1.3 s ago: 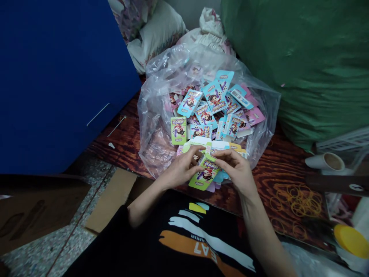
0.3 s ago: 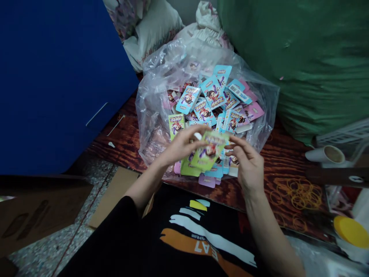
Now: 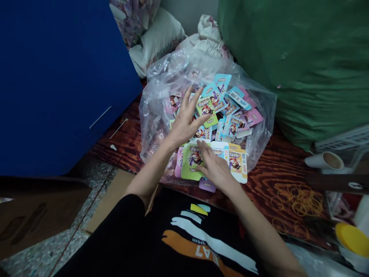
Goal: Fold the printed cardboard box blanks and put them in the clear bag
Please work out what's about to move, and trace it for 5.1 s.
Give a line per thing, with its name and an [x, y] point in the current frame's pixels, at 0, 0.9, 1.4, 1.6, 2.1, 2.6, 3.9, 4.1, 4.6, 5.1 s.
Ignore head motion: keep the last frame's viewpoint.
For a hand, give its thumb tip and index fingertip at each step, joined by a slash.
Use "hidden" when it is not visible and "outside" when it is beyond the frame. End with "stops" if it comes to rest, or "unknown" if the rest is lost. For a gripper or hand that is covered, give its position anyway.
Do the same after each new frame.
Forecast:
green printed cardboard box: [193, 161] [212, 167] [219, 166] [214, 164] [214, 170] [210, 172] [191, 97] stops
green printed cardboard box: hidden hidden hidden hidden hidden hidden [193, 160] [193, 160] [207, 154] [211, 165]
left hand: [211, 116]/[207, 89] [220, 170]/[220, 164] [212, 165]/[215, 142] [209, 165]/[215, 143] [209, 169]/[214, 148] [209, 168]/[208, 147] [201, 127]/[199, 107] [196, 143]/[199, 131] [214, 177]/[213, 166] [212, 154]/[214, 155]
right hand: [197, 164]/[195, 143] [223, 153]/[217, 152] [230, 151]/[234, 151] [226, 154]/[228, 155] [227, 154]/[227, 156] [221, 158]/[220, 160] [197, 160]/[195, 141] [198, 156]/[196, 141] [213, 152]/[213, 162] [220, 153]/[217, 156]

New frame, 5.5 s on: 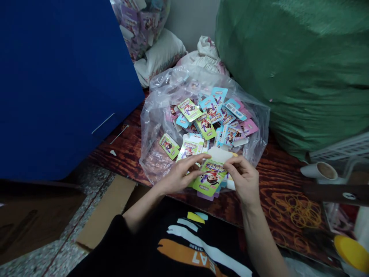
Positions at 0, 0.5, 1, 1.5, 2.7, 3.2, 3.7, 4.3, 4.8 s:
green printed cardboard box: [210, 175] [207, 178] [206, 182] [214, 114] [200, 101] stops
green printed cardboard box: hidden hidden hidden [189, 154] [196, 163] [201, 167] [205, 173] [215, 171] [206, 171]
left hand: [204, 172]/[210, 158] [204, 177]/[206, 156] [203, 177]/[211, 161] [211, 117]/[205, 88] [206, 183]/[209, 170] [207, 166]/[210, 160] [213, 168]/[212, 167] [209, 171]/[211, 150] [203, 167]/[202, 149]
right hand: [222, 163]/[226, 166] [215, 163]/[216, 165] [216, 173]/[212, 170] [227, 155]/[224, 151] [201, 162]/[202, 170] [216, 158]/[213, 150] [213, 160]/[208, 163] [225, 156]/[234, 150] [215, 156]/[212, 153]

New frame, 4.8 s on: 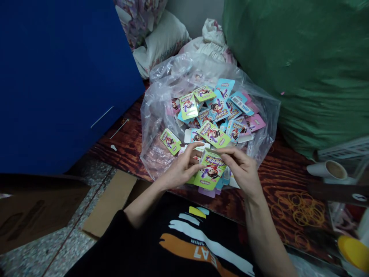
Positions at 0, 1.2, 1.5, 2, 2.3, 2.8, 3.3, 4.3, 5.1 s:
green printed cardboard box: [210, 170] [203, 128] [198, 113] stops
green printed cardboard box: hidden [193, 166] [193, 165] [211, 160] [209, 168] [214, 166] [205, 168] [211, 117] [209, 97]
left hand: [206, 165]/[205, 146] [196, 124]/[194, 102] [203, 124]/[197, 99] [218, 181]/[216, 168] [218, 170]/[218, 166] [208, 164]/[213, 150] [203, 161]/[205, 144] [208, 110]/[209, 89] [209, 189]/[215, 176]
right hand: [220, 155]/[217, 151] [213, 157]/[210, 152] [198, 165]/[196, 151] [226, 151]/[223, 161] [224, 154]/[216, 154] [225, 156]/[229, 159] [215, 154]/[217, 157] [222, 152]/[218, 148] [207, 161]/[209, 169]

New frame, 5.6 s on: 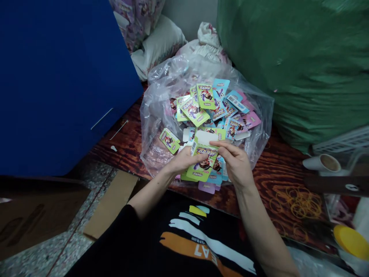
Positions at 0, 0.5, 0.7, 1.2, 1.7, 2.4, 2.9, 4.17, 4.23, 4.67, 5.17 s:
green printed cardboard box: [204, 157] [204, 145] [204, 157] [204, 170] [206, 171] [207, 170] [230, 88] stops
green printed cardboard box: hidden hidden hidden hidden hidden hidden [191, 162] [210, 148] [220, 145] [206, 116] [199, 103]
clear plastic bag of boxes: [206, 119] [206, 119] [206, 119] [206, 119] [206, 119] [206, 119] [206, 119] [217, 121] [216, 123] [212, 125] [206, 116]
left hand: [210, 156]/[211, 155] [201, 148]/[200, 126] [201, 157]/[198, 142] [205, 166]/[204, 147] [205, 168]/[209, 146] [207, 163]/[209, 147] [185, 151]/[188, 145] [210, 30]/outside [204, 47]/[212, 9] [160, 102]/[157, 96] [137, 85]/[140, 87]
right hand: [216, 148]/[210, 145] [218, 129]/[214, 135] [215, 140]/[214, 131] [210, 153]/[213, 153] [213, 153]/[217, 157] [219, 153]/[218, 152] [195, 165]/[192, 151] [219, 143]/[221, 128] [228, 137]/[232, 120] [204, 108]/[206, 97] [201, 94]/[202, 90]

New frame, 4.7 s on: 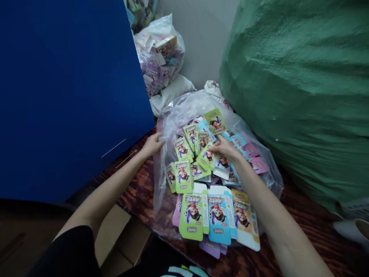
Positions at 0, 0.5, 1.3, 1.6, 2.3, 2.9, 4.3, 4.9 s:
green printed cardboard box: [208, 156] [202, 143] [229, 137] [235, 146] [229, 163] [233, 153] [212, 215] [211, 230]
clear plastic bag of boxes: [213, 168] [206, 162] stops
left hand: [166, 140]/[165, 134] [148, 128]/[151, 128] [184, 138]/[186, 129] [190, 143]/[190, 143] [204, 134]/[205, 125] [212, 133]/[210, 124] [212, 205]/[215, 200] [210, 222]/[208, 200]
right hand: [206, 149]/[209, 138] [203, 136]/[205, 132] [230, 128]/[246, 112] [234, 137]/[230, 127] [229, 152]/[228, 143] [237, 145]/[240, 134] [224, 202]/[221, 207] [220, 210]/[219, 205]

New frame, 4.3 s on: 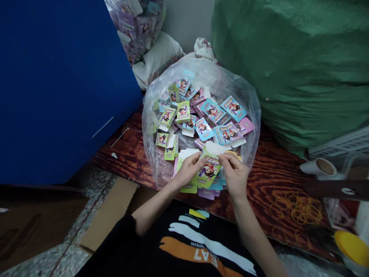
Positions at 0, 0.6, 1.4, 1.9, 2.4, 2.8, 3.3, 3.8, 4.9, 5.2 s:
green printed cardboard box: [209, 168] [209, 177] [204, 184] [200, 114] stops
green printed cardboard box: hidden hidden [188, 161] [187, 172] [191, 163] [204, 174] [211, 171] [209, 178] [206, 187] [202, 105]
left hand: [209, 159]/[211, 158] [208, 172]/[205, 157] [206, 180]/[208, 165] [195, 114]/[183, 88] [200, 180]/[205, 165] [211, 176]/[211, 175] [206, 168]/[209, 153] [206, 174]/[204, 160] [205, 176]/[210, 168] [171, 149]/[168, 139]
right hand: [219, 156]/[217, 160] [216, 162]/[215, 159] [212, 174]/[209, 172] [195, 170]/[192, 157] [199, 161]/[198, 166] [219, 160]/[214, 161] [219, 160]/[226, 156] [217, 162]/[218, 166] [215, 173]/[213, 173] [217, 128]/[221, 115]

